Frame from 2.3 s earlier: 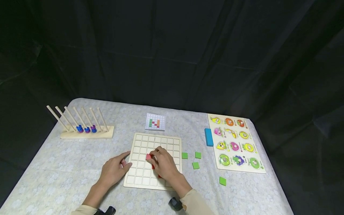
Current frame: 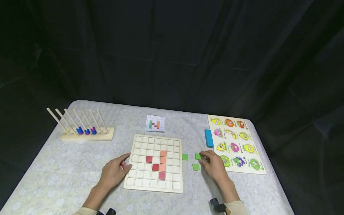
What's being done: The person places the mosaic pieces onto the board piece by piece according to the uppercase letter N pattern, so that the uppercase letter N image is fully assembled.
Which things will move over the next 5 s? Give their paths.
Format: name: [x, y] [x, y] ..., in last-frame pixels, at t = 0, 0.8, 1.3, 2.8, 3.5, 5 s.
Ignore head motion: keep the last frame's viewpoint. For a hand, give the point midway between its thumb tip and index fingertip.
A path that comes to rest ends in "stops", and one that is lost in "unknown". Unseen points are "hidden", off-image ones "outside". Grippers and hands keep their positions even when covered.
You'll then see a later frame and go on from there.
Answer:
green square tile: [198, 156] [198, 156] [198, 156] [147, 149] [143, 152] [143, 152]
right hand: [204, 154] [202, 154] [203, 153] [155, 148] [151, 151] [188, 152]

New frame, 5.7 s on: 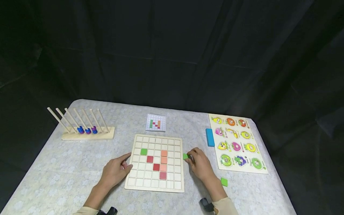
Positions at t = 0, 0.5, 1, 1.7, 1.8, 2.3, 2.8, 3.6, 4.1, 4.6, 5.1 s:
green square tile: [185, 156] [186, 156] [184, 152] [149, 152] [146, 154] [143, 158] stops
right hand: [192, 155] [192, 154] [191, 150] [157, 151] [155, 152] [150, 156] [151, 157] [150, 156] [164, 151] [192, 157] [199, 163]

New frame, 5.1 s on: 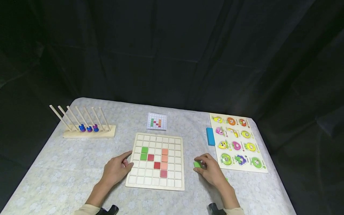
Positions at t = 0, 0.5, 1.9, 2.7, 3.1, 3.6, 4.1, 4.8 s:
green square tile: [197, 164] [198, 165] [183, 158] [150, 156] [143, 163] stops
right hand: [199, 162] [201, 162] [188, 156] [157, 155] [150, 161] stops

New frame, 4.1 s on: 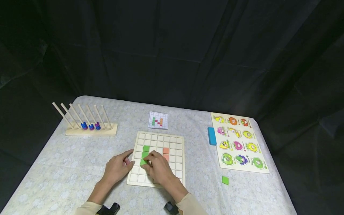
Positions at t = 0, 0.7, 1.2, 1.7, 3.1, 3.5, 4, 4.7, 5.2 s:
green square tile: [225, 180] [225, 180] [225, 180] [225, 180] [225, 179] [225, 180] [225, 179] [190, 158] [151, 162]
right hand: [150, 160] [151, 159] [155, 154] [162, 151] [223, 172] [228, 176] [229, 176] [195, 155] [159, 160]

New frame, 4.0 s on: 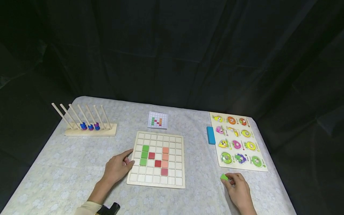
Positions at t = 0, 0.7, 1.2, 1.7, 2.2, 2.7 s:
green square tile: [224, 177] [189, 157] [151, 162] [142, 168] stops
right hand: [228, 174] [194, 154] [158, 159] [149, 166] [149, 165] [147, 162]

